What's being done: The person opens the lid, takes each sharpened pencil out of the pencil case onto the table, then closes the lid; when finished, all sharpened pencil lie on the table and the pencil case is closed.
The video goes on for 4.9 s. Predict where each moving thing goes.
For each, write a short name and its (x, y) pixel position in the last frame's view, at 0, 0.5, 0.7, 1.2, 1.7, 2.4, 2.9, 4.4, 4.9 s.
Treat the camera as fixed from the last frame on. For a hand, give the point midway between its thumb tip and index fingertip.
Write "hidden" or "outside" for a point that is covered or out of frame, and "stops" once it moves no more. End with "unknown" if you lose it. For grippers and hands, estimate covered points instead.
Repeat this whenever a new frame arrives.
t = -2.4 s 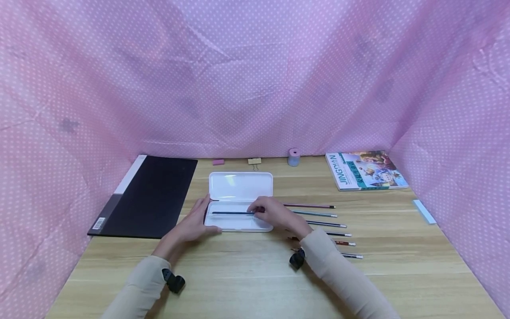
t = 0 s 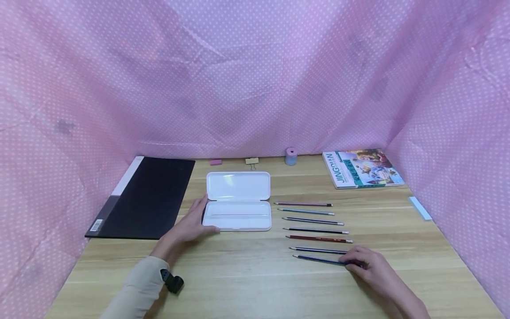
pink striped pencil: (237, 214) (237, 214) (237, 214) (237, 214) (238, 214) (242, 212) (281, 216) (327, 278) (327, 279)
right hand: (343, 266) (326, 244) (309, 229) (256, 211) (247, 214) (253, 213) (298, 219) (343, 284) (339, 251)

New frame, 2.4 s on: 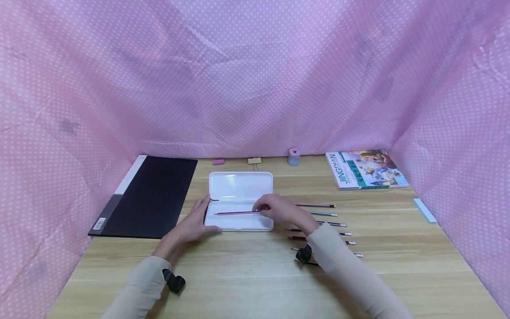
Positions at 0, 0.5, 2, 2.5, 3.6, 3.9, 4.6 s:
pink striped pencil: (245, 212) (283, 217) (329, 280) stops
white hinged pencil case: (240, 204) (240, 204) (240, 204) (240, 204) (240, 203) (239, 205) (238, 214)
right hand: (255, 213) (301, 221) (346, 286) (342, 253) (270, 180) (269, 181) (265, 209)

